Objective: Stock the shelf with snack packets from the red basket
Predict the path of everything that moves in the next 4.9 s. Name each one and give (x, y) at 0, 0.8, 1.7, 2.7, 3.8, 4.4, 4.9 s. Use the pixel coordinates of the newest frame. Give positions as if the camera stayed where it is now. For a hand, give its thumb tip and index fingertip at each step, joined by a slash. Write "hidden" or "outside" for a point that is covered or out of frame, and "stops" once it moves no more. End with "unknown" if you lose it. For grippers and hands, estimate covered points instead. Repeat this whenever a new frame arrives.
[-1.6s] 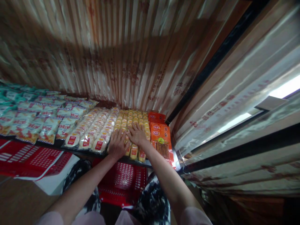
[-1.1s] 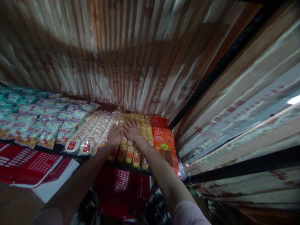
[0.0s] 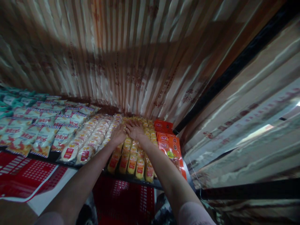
left hand: (124, 131)/(124, 126) (118, 155)/(118, 142) (128, 168)/(128, 155) (105, 165)/(103, 155) (108, 163)/(107, 150) (96, 155)/(92, 144) (84, 153)/(77, 143)
right hand: (126, 129)/(126, 124) (147, 146)/(149, 133) (140, 167)/(146, 157) (100, 154)/(101, 145) (103, 136)/(102, 131) (92, 137)/(92, 132) (80, 138)/(81, 131)

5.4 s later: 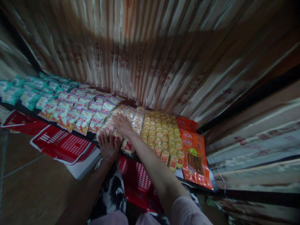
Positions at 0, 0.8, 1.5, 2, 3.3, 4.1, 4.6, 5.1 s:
left hand: (117, 139)/(112, 130) (141, 155)/(141, 143) (151, 160)/(150, 148) (151, 160)/(151, 148) (147, 158)/(148, 146) (139, 153)/(139, 142) (138, 153)/(138, 141) (127, 145)/(127, 135)
right hand: (115, 123)/(114, 117) (192, 177)/(198, 169) (173, 162)/(182, 154) (177, 155)/(182, 149) (159, 159)/(162, 149) (152, 156)/(152, 147) (151, 154)/(152, 146) (137, 150)/(138, 141)

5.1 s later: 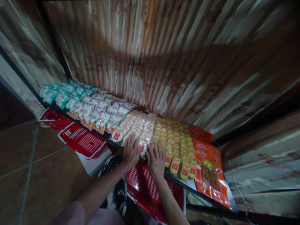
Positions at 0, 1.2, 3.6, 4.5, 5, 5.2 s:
left hand: (139, 148)/(139, 138) (126, 141)/(126, 132) (131, 135)/(131, 129) (107, 132)/(109, 124) (102, 126)/(103, 118) (102, 126)/(104, 118)
right hand: (148, 153)/(149, 145) (137, 145)/(138, 139) (127, 119)/(125, 110) (126, 142)/(128, 134) (119, 115)/(123, 110) (119, 115)/(123, 110)

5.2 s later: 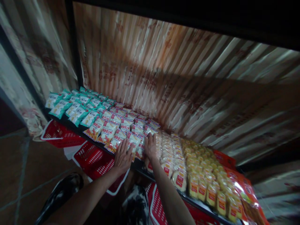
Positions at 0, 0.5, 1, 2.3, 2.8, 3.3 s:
left hand: (133, 154)/(134, 144) (132, 154)/(134, 144) (133, 153)/(135, 143) (117, 145)/(117, 134) (108, 136)/(105, 128) (120, 143)/(120, 133)
right hand: (147, 139)/(149, 133) (147, 132)/(148, 127) unknown

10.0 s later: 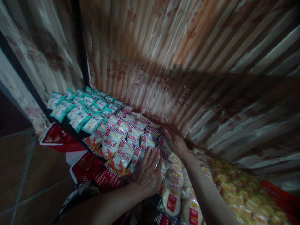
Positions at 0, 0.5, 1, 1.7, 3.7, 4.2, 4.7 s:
left hand: (163, 172)/(165, 159) (133, 168)/(137, 155) (109, 159)/(113, 147) (92, 147)/(98, 136) (65, 148)/(76, 142) (65, 147)/(74, 136) (58, 120)/(60, 110)
right hand: (166, 132)/(162, 126) (149, 176)/(153, 162) (119, 159)/(125, 148) (99, 151)/(102, 141) unknown

